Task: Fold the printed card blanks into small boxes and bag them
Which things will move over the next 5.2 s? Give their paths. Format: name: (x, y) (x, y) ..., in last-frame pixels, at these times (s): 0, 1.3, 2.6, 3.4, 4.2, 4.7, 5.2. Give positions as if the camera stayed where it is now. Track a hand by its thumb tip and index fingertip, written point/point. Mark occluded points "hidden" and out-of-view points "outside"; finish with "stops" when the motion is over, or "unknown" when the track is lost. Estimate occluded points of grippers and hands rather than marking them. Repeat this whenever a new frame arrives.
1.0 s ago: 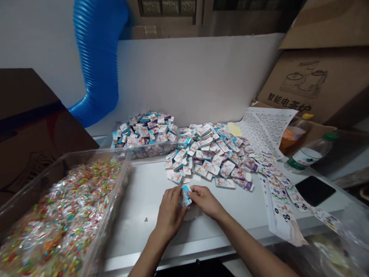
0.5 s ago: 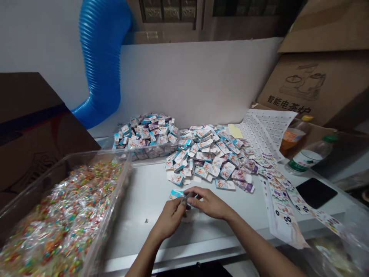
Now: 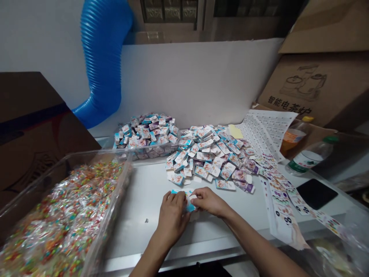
blue and white card box: hidden hidden (183, 200) (191, 203) (190, 199) (189, 198) (187, 205)
left hand: (186, 212)/(188, 197) (188, 206)/(189, 192) (180, 206)/(181, 194) (188, 214)/(192, 197) (190, 210)/(192, 195) (187, 211)/(187, 195) (183, 213)/(179, 195)
right hand: (191, 201)/(189, 204) (195, 199)/(190, 190) (193, 201)/(184, 189) (194, 200)/(189, 201) (193, 201)/(188, 191) (193, 207)/(186, 192) (196, 197)/(191, 187)

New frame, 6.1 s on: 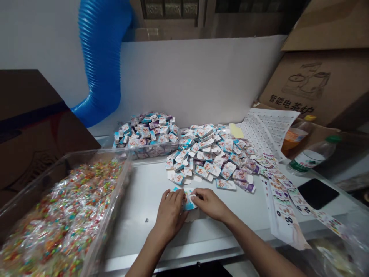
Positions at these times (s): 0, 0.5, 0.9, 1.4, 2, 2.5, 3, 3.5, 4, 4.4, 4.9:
blue and white card box: hidden hidden hidden hidden hidden (177, 199) (180, 199) (188, 201) (190, 202) (189, 198) (189, 199)
left hand: (184, 211)/(187, 191) (187, 210)/(188, 192) (189, 207)/(187, 191) (188, 209)/(187, 192) (189, 212)/(190, 195) (174, 201)/(166, 190) (179, 205)/(173, 191) (184, 209)/(184, 191) (184, 210)/(189, 200) (187, 207)/(187, 193) (188, 210)/(186, 192)
right hand: (192, 198)/(189, 201) (193, 197)/(188, 191) (194, 200)/(189, 194) (193, 200)/(187, 192) (192, 209)/(187, 194) (211, 160)/(208, 152) (190, 199)/(184, 194) (190, 196)/(192, 203) (194, 202)/(190, 204) (194, 198)/(188, 194) (193, 200)/(188, 191)

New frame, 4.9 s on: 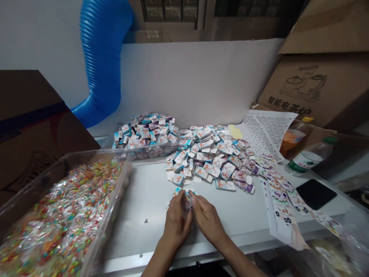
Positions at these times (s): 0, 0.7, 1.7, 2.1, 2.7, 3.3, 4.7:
blue and white card box: hidden hidden (185, 201) (191, 202) (190, 196) (190, 199) hidden
left hand: (188, 210)/(186, 193) (186, 212)/(188, 196) (181, 205)/(185, 195) (186, 210)/(190, 194) (189, 206)/(189, 194) (188, 208)/(188, 194) (183, 206)/(179, 192)
right hand: (193, 200)/(188, 191) (192, 208)/(188, 193) (194, 198)/(189, 199) (193, 203)/(190, 208) (194, 200)/(189, 194) (193, 199)/(188, 190) (197, 197)/(192, 186)

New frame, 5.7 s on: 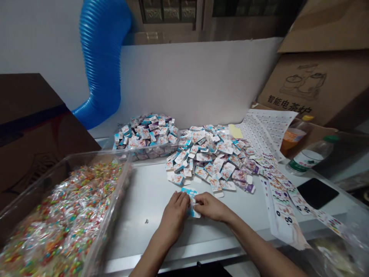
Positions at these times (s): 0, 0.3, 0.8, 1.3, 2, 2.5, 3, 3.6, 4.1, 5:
blue and white card box: (194, 208) (192, 208) (191, 201) (193, 199) (190, 200) (191, 205) hidden hidden hidden hidden
blue and white card box: hidden hidden hidden hidden hidden hidden (185, 198) (193, 202) stops
left hand: (181, 211)/(192, 199) (183, 206)/(191, 201) (186, 212)/(191, 195) (189, 208)/(192, 195) (189, 212)/(190, 197) (191, 213)/(190, 196) (186, 203)/(180, 192) (190, 211)/(190, 191) (189, 214)/(195, 198) (190, 209)/(191, 193)
right hand: (196, 207)/(199, 211) (193, 208)/(195, 213) (194, 198)/(190, 194) (194, 200)/(189, 193) (193, 212)/(189, 195) (195, 212)/(190, 195) (211, 174)/(208, 167) (195, 197)/(195, 202) (198, 200)/(193, 196) (196, 200)/(191, 191)

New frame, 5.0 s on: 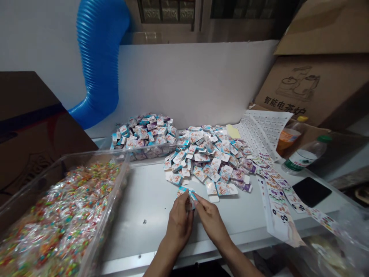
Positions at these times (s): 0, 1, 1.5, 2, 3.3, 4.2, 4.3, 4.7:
blue and white card box: hidden (183, 196) (187, 196) (194, 201) (191, 197) hidden hidden hidden
blue and white card box: hidden hidden hidden hidden hidden (185, 195) (188, 203) (192, 238)
left hand: (189, 209)/(189, 193) (184, 201)/(179, 191) (185, 202)/(187, 190) (187, 207)/(193, 198) (188, 210)/(190, 195) (183, 203)/(185, 193) (184, 203)/(188, 198) (192, 250)/(192, 217)
right hand: (195, 199)/(189, 191) (209, 179)/(210, 169) (194, 197)/(195, 201) (195, 202)/(189, 194) (193, 205)/(188, 191) (199, 197)/(194, 184) (196, 199)/(190, 195) (196, 200)/(193, 205)

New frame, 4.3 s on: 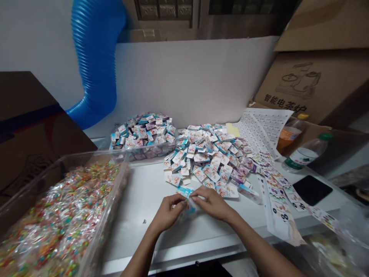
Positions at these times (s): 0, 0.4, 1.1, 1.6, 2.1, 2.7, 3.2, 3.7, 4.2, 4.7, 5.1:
blue and white card box: (188, 203) (192, 239) (194, 214) (194, 212) (194, 206) (193, 199) (192, 199) (194, 204) hidden hidden hidden
blue and white card box: hidden hidden hidden hidden hidden hidden hidden hidden (183, 196) (192, 203) (195, 209)
left hand: (184, 203)/(188, 198) (192, 250)/(192, 217) (185, 229)/(193, 219) (190, 219)/(191, 201) (190, 219)/(194, 201) (191, 208)/(192, 195) (190, 210)/(189, 194) (191, 216)/(191, 199) (182, 204)/(179, 190) (188, 213)/(190, 192) (188, 216)/(193, 198)
right hand: (196, 199)/(190, 196) (196, 200)/(193, 205) (194, 212)/(192, 207) (196, 209)/(191, 207) (197, 202)/(191, 196) (196, 201)/(190, 192) (196, 199)/(191, 190) (197, 207)/(191, 195) (198, 190)/(193, 182) (193, 203)/(193, 207) (199, 210)/(197, 213)

